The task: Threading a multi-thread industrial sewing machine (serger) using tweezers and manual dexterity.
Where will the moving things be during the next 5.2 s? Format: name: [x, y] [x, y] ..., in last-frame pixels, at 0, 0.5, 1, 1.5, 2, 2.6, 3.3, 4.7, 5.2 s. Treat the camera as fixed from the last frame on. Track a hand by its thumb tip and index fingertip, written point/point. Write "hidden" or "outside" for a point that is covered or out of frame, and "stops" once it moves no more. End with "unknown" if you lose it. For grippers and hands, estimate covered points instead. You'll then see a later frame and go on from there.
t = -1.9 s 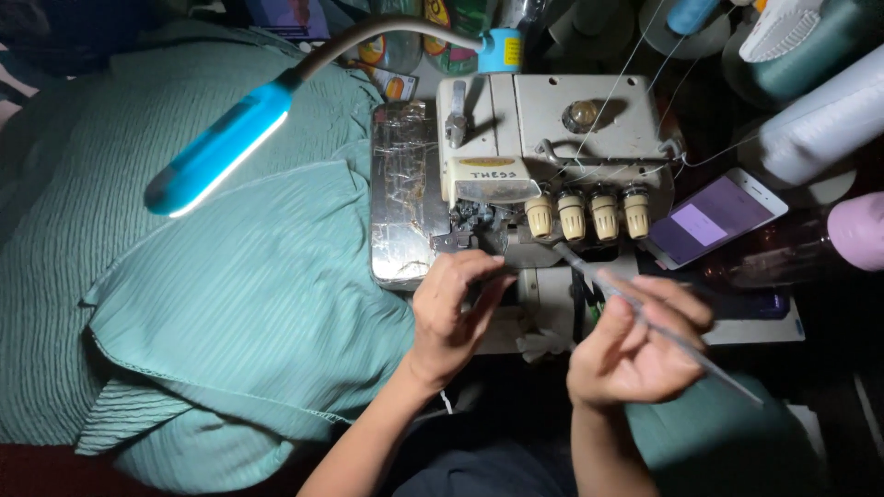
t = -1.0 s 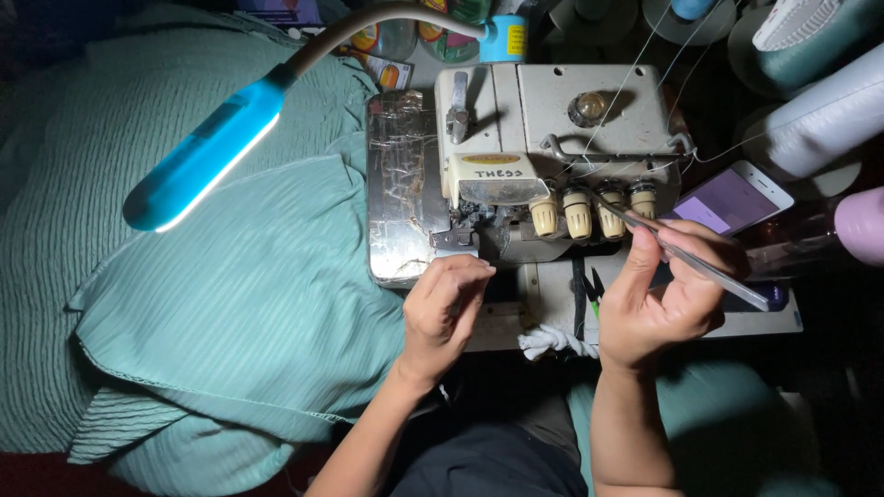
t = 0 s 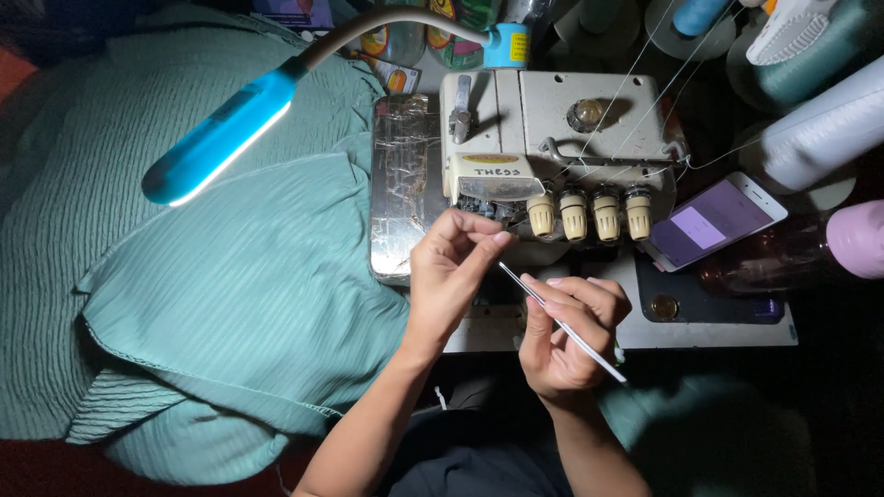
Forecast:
long metal tweezers: [559, 320] [661, 318] [621, 323] [600, 331] [581, 342] [580, 347] [575, 279] [563, 277] [566, 282]
light teal sewing thread: [522, 228] [487, 231] [507, 270] [518, 265] [538, 283] [537, 275] [526, 216] [514, 213] [509, 211]
left hand: [502, 233]/[496, 222] [443, 253]/[439, 254] [474, 307]/[469, 315] [488, 297]/[493, 257] [485, 287]/[496, 255] [488, 291]/[497, 257] [407, 328]/[414, 325] [403, 320]/[409, 317] [408, 319]/[414, 316]
right hand: [536, 292]/[553, 306] [635, 312]/[659, 306] [627, 320]/[636, 302] [584, 338]/[596, 324] [556, 328]/[583, 336] [555, 327]/[579, 338] [553, 262]/[575, 273] [542, 257]/[565, 269] [548, 266]/[569, 274]

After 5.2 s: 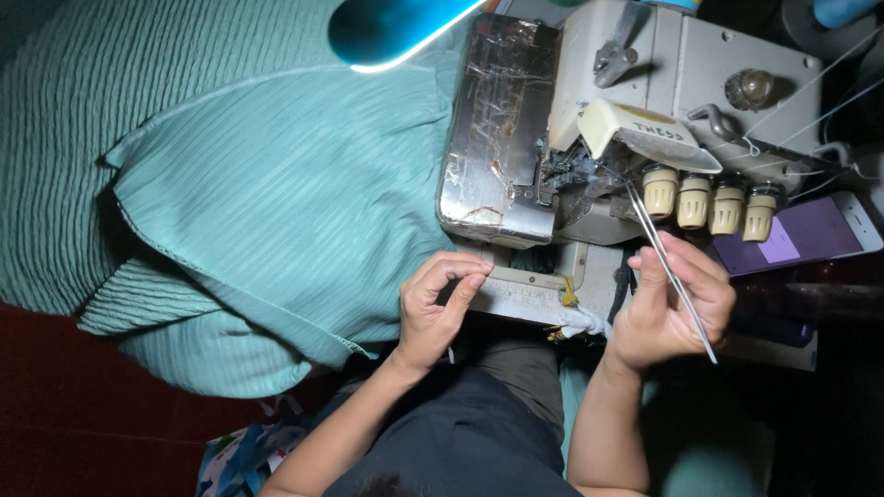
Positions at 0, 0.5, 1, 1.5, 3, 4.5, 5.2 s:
long metal tweezers: [670, 271] [659, 265] [639, 283] [660, 280] [652, 267] [655, 268] [666, 269]
light teal sewing thread: [623, 179] [623, 176] [601, 186] [623, 186] [625, 177] stops
left hand: [482, 273]/[488, 271] [485, 268]/[492, 268] [495, 260]/[503, 252] [541, 218]/[553, 207] [541, 200]/[546, 177] [532, 192]/[544, 176] [532, 192]/[545, 176]
right hand: [654, 249]/[676, 263] [642, 231]/[656, 248] [627, 255]/[637, 272] [645, 252]/[663, 265] [639, 232]/[653, 246] [639, 228]/[652, 242] [650, 238]/[664, 254]

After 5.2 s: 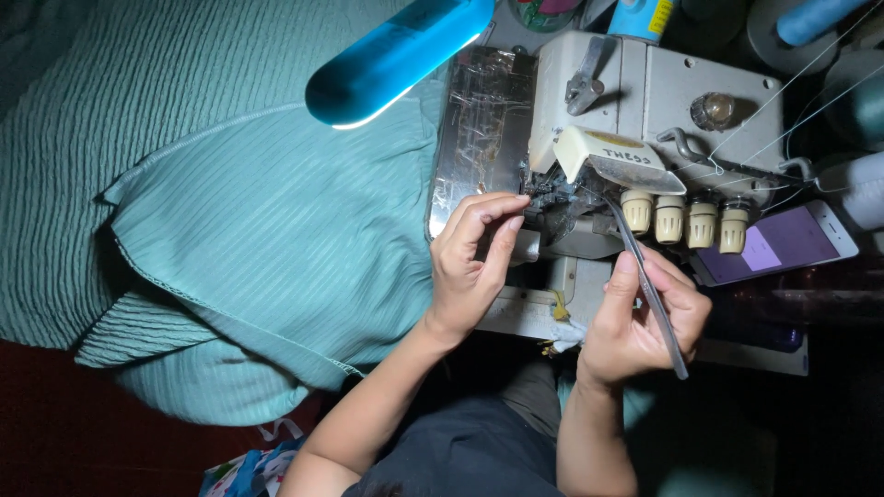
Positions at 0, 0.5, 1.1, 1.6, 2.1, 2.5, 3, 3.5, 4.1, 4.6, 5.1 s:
long metal tweezers: [645, 284] [628, 282] [616, 294] [642, 292] [650, 285] [714, 263] [724, 230] [719, 228] [713, 252] [754, 360] [680, 350]
light teal sewing thread: [602, 195] [601, 195] [595, 204] [610, 203] [607, 204] [618, 197] [614, 198] [617, 199] [576, 204] [519, 187] [507, 193]
left hand: [512, 215]/[523, 200] [512, 215]/[522, 202] [515, 215]/[525, 202] [516, 215]/[528, 203] [511, 216]/[524, 203] [504, 218]/[515, 204] [506, 218]/[517, 206] [509, 219]/[520, 204] [583, 216]/[573, 188] [463, 174]/[441, 167] [452, 186]/[440, 175]
right hand: [628, 254]/[642, 270] [616, 248]/[630, 263] [605, 257]/[610, 278] [625, 256]/[638, 269] [625, 245]/[642, 259] [672, 238]/[689, 233] [672, 222]/[713, 222] [666, 217]/[696, 216] [664, 237]/[712, 245] [732, 359]/[767, 364] [662, 352]/[679, 348]

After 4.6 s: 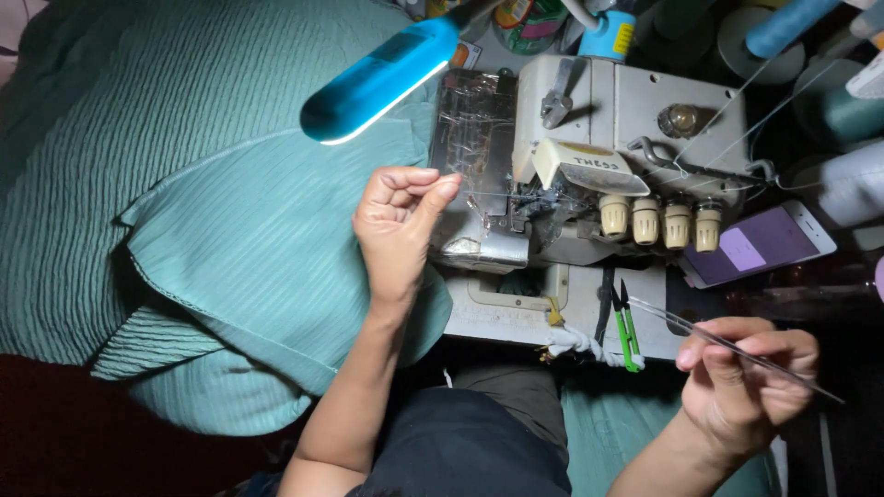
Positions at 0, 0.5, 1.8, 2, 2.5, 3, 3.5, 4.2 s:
long metal tweezers: [735, 349] [666, 344] [588, 263] [596, 257] [587, 257] [619, 291] [642, 359] [559, 276]
light teal sewing thread: [504, 195] [494, 202] [507, 230] [508, 228] [507, 231] [507, 232] [544, 228] [520, 237]
left hand: [450, 184]/[431, 179] [442, 196]/[430, 187] [445, 246]/[440, 246] [444, 246]/[441, 243] [445, 248]/[441, 245] [446, 251]/[443, 248] [539, 302]/[553, 292] [547, 319]/[554, 313]
right hand: [714, 350]/[747, 353] [649, 347]/[665, 342] [572, 235]/[580, 254] [580, 234]/[591, 248] [573, 229]/[583, 246] [597, 262]/[612, 281] [610, 338]/[631, 347] [549, 251]/[555, 268]

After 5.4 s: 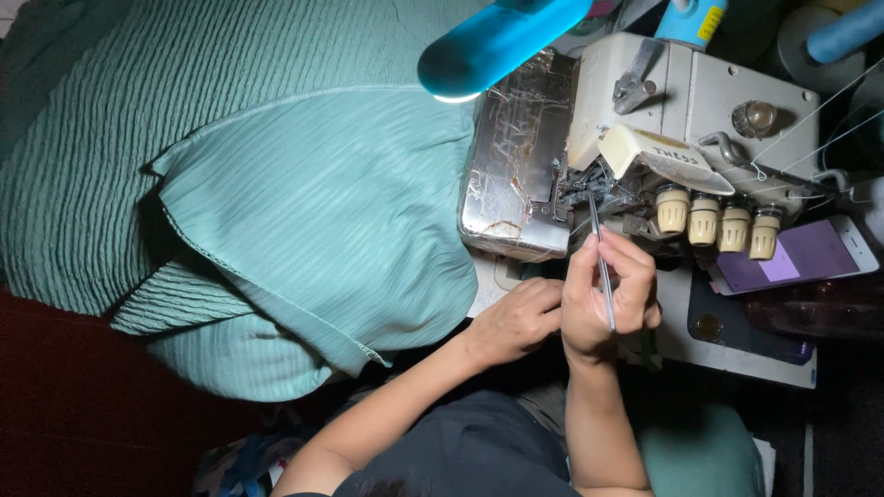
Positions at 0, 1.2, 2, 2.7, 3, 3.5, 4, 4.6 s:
long metal tweezers: [602, 262] [709, 376] [717, 365] [729, 368] [671, 283] [653, 264] [651, 261] [662, 257]
light teal sewing thread: [581, 210] [584, 218] [605, 218] [593, 224] [606, 203] stops
left hand: [568, 314]/[570, 311] [564, 301]/[587, 282] [589, 209]/[565, 212] [574, 261]/[583, 259] [594, 219]/[572, 222] [586, 213]/[569, 222] stops
right hand: [599, 231]/[599, 252] [700, 350]/[721, 370] [709, 346]/[728, 362] [720, 348]/[740, 357] [657, 256]/[674, 274] [641, 234]/[654, 253] [642, 232]/[650, 248] [653, 221]/[659, 237]

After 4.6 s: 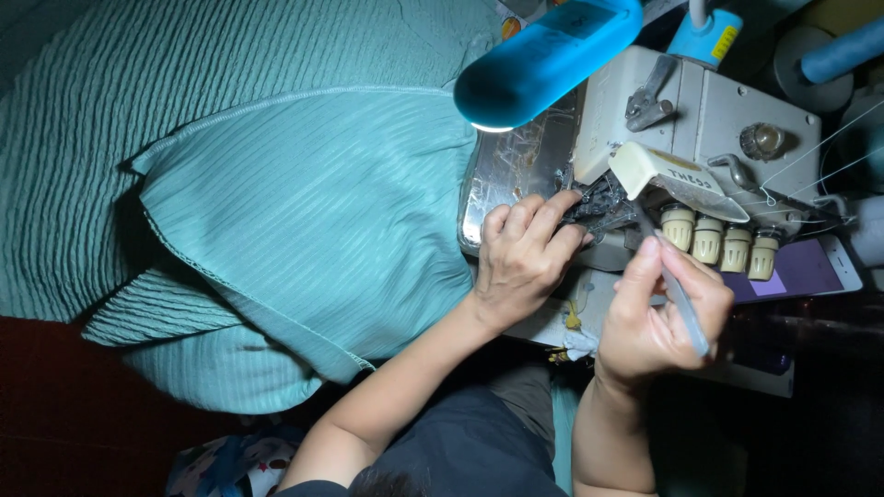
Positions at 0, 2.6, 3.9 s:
long metal tweezers: [670, 279] hidden [660, 364]
light teal sewing thread: [606, 217] hidden [625, 264]
left hand: [593, 231]/[575, 234] [524, 302]/[528, 298] [580, 350]/[564, 355]

